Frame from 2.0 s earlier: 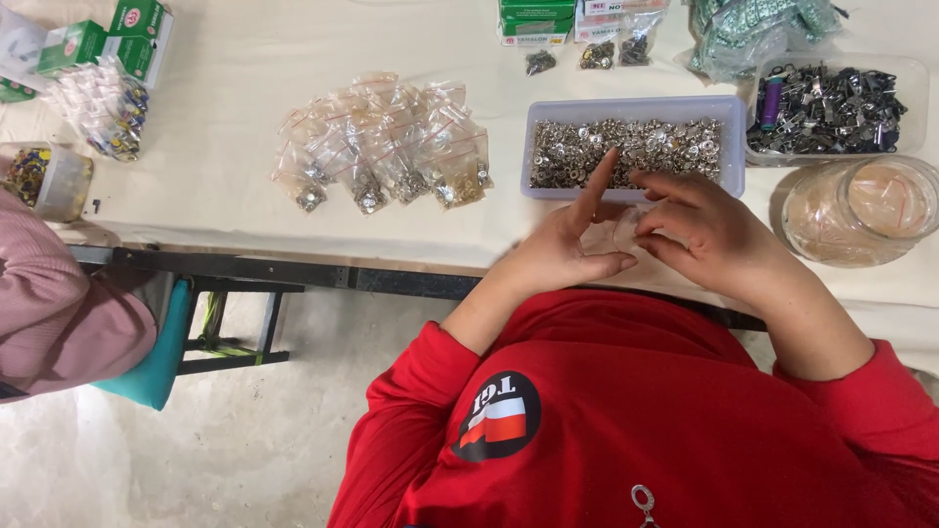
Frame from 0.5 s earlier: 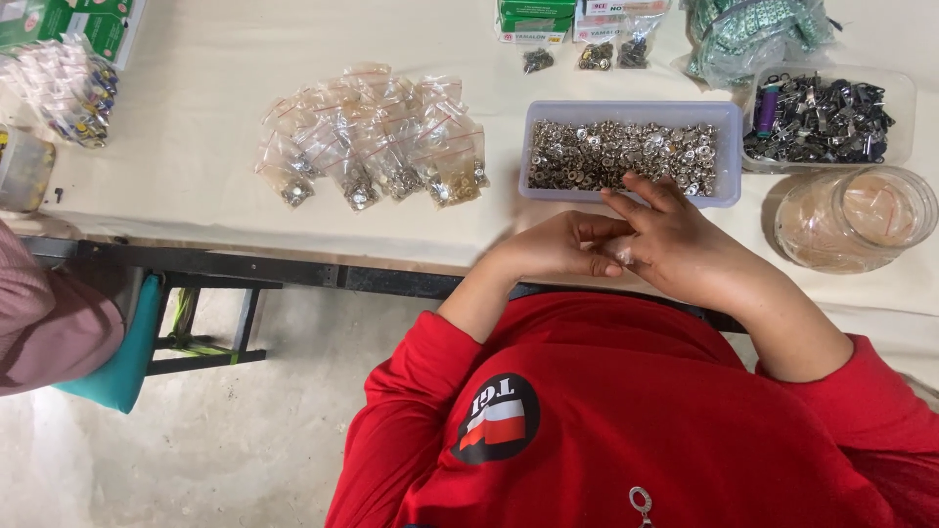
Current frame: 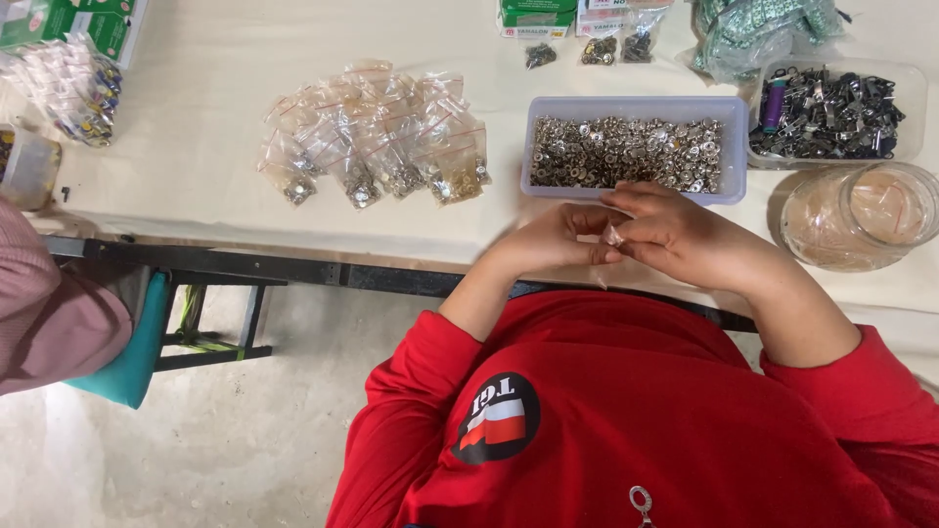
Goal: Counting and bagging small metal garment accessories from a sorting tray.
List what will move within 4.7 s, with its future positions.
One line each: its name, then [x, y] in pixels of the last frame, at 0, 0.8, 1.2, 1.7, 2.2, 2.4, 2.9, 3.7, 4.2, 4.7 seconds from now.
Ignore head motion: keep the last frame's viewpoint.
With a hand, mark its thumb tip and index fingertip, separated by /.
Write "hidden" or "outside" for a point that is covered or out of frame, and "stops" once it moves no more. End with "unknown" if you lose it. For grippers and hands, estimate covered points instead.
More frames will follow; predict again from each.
small clear zip bag: [610, 243] [575, 131] [596, 136] [598, 144] stops
handful of silver metal snaps: hidden hidden hidden [667, 141] [669, 132] [657, 130] [643, 133] [647, 124] [660, 124] [634, 128]
left hand: [619, 262]/[636, 231] [599, 138]/[581, 96] [613, 157]/[600, 111] [611, 161]/[600, 119] [613, 164]/[605, 123] stops
right hand: [616, 249]/[610, 246] [598, 180]/[589, 153] [650, 170]/[646, 166] [662, 124]/[660, 115] [665, 129]/[661, 112] [650, 132]/[642, 115] [633, 140]/[625, 122] [639, 130]/[633, 113] [652, 107]/[650, 99] [621, 134]/[619, 129]

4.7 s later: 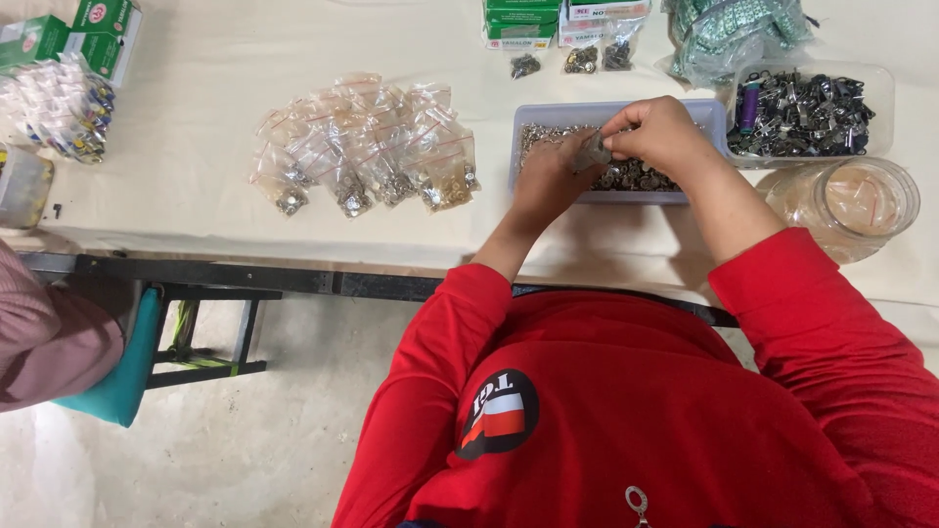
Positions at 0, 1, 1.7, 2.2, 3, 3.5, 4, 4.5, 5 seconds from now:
right hand: [606, 142]/[603, 137] [609, 140]/[600, 128] [614, 140]/[599, 126] [617, 141]/[601, 122] [617, 139]/[600, 125] [617, 140]/[594, 133] [622, 140]/[603, 124] [616, 122]/[603, 113] [641, 182]/[621, 155]

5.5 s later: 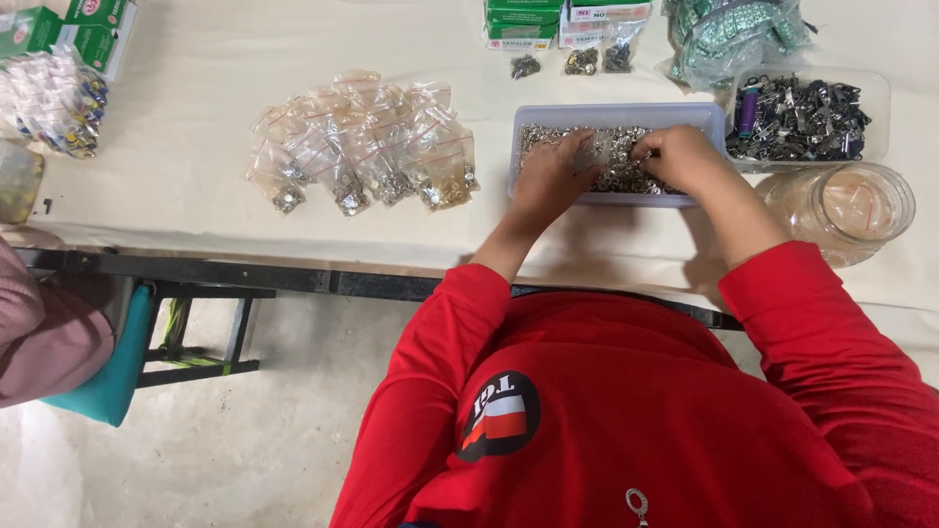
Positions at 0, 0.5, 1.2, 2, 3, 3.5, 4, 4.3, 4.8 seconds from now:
handful of silver metal snaps: [647, 154] [666, 138] [614, 140] [627, 133] [625, 128] [614, 139] [614, 143] [638, 127] [615, 138]
right hand: [644, 165]/[636, 157] [667, 125]/[655, 120] [608, 142]/[596, 133] [629, 135]/[617, 125] [623, 128]/[615, 119] [624, 139]/[596, 130] [622, 142]/[598, 130] [633, 122]/[625, 113] [624, 134]/[604, 124]

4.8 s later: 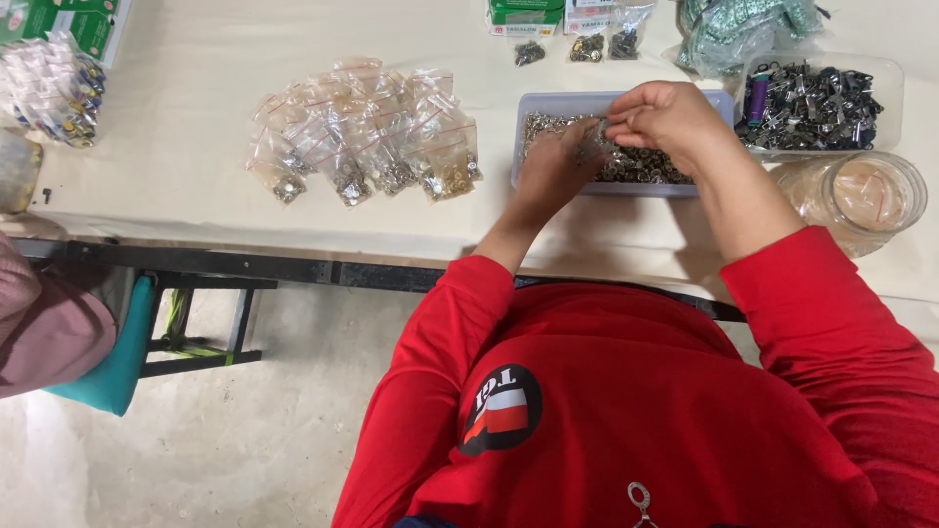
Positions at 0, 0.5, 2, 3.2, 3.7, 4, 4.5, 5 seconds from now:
handful of silver metal snaps: [622, 128] [609, 131] [631, 123] [644, 121] [644, 117] [618, 132] hidden hidden
left hand: [606, 158]/[594, 119] [597, 159]/[594, 119] [603, 157]/[597, 123] [608, 154]/[597, 123] [605, 160]/[594, 122] [602, 158]/[600, 121] [603, 160]/[596, 123] [617, 144]/[627, 134]
right hand: [631, 123]/[611, 113] [624, 131]/[595, 120] [626, 119]/[624, 114] [639, 113]/[638, 108] [640, 103]/[638, 106] [631, 128]/[606, 121] [621, 126]/[601, 118] [643, 134]/[625, 125]

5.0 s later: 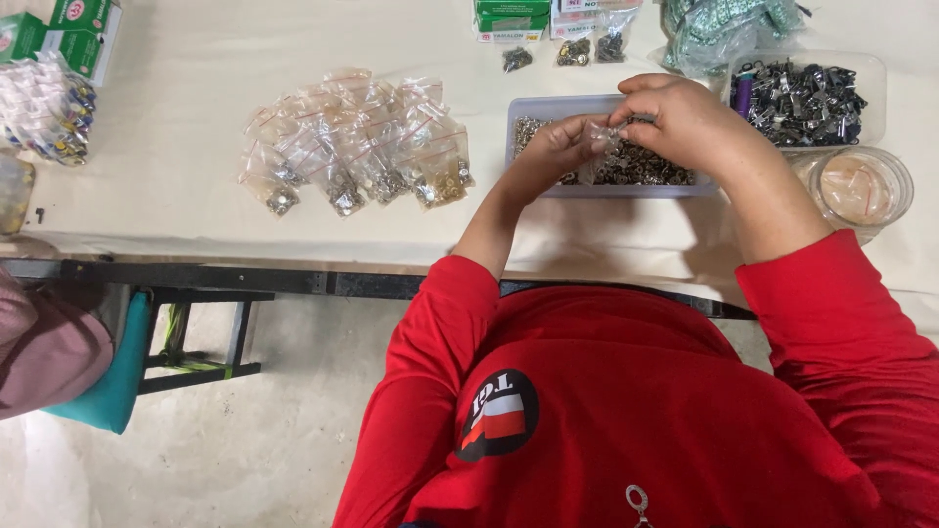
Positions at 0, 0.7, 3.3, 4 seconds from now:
small clear zip bag: [596, 148] [614, 140] [310, 181] [310, 181]
small clear zip bag: hidden hidden [800, 156] [643, 175]
left hand: [606, 144]/[615, 135] [605, 175]/[615, 154] [578, 183]/[579, 139] [595, 200]/[613, 191]
right hand: [631, 134]/[613, 126] [637, 117]/[649, 119] [857, 136]/[855, 132] [697, 135]/[693, 124]

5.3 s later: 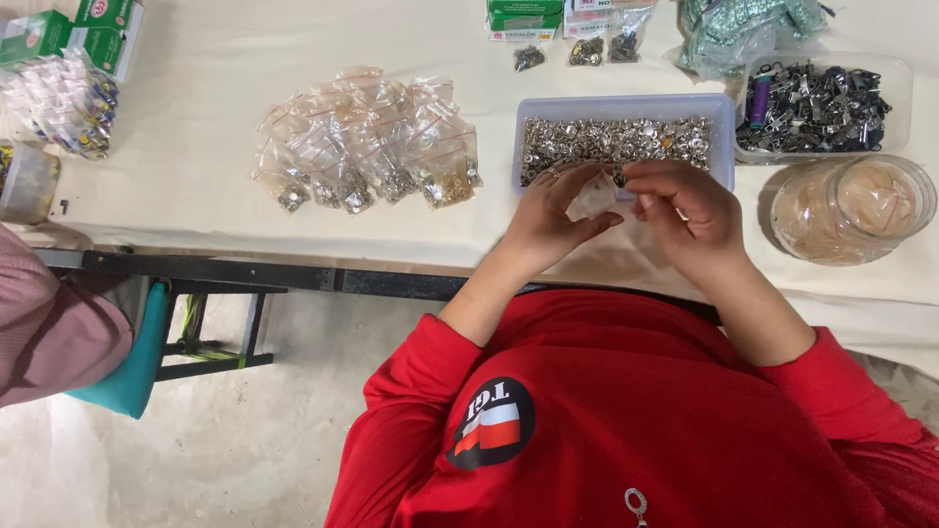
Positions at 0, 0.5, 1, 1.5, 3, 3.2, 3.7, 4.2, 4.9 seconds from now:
small clear zip bag: [593, 197] [584, 236] [528, 151] [574, 130] [596, 141] stops
left hand: [618, 219]/[606, 166] [604, 263]/[606, 220] [552, 171]/[544, 128] [598, 134]/[582, 97] [602, 158]/[602, 119] stops
right hand: [639, 195]/[628, 187] [603, 246]/[586, 229] [575, 164]/[555, 164] [650, 146]/[637, 140] [622, 126]/[613, 114] [614, 125]/[606, 112] [620, 126]/[615, 112] [641, 133]/[635, 121] [618, 114]/[612, 103]

